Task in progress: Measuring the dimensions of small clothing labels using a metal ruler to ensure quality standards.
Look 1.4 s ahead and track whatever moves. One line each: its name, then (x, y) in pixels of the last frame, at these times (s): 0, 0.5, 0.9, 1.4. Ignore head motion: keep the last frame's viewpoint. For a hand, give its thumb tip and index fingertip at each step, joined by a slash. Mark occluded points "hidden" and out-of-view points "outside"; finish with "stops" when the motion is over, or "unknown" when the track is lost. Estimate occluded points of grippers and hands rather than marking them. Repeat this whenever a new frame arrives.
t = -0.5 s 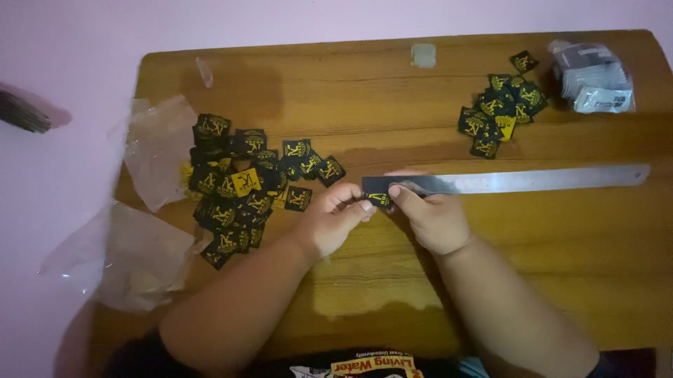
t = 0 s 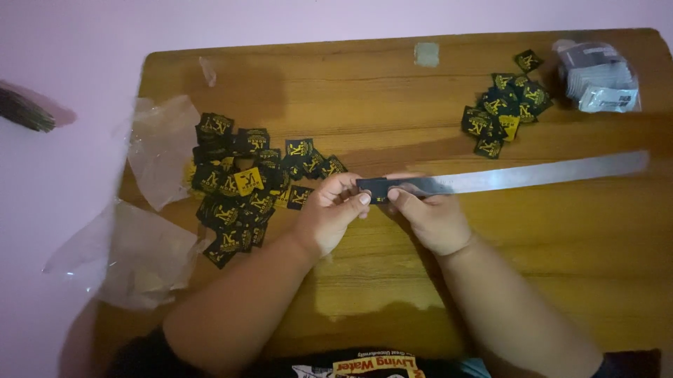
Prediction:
long metal ruler: (505, 178) (521, 181) (522, 184) (522, 189)
left hand: (366, 198)/(365, 187) (361, 196)/(366, 193) (354, 187)/(363, 194) (369, 201)/(370, 196)
right hand: (389, 197)/(385, 187) (393, 189)/(387, 176) (399, 187)/(392, 177) (395, 191)/(385, 184)

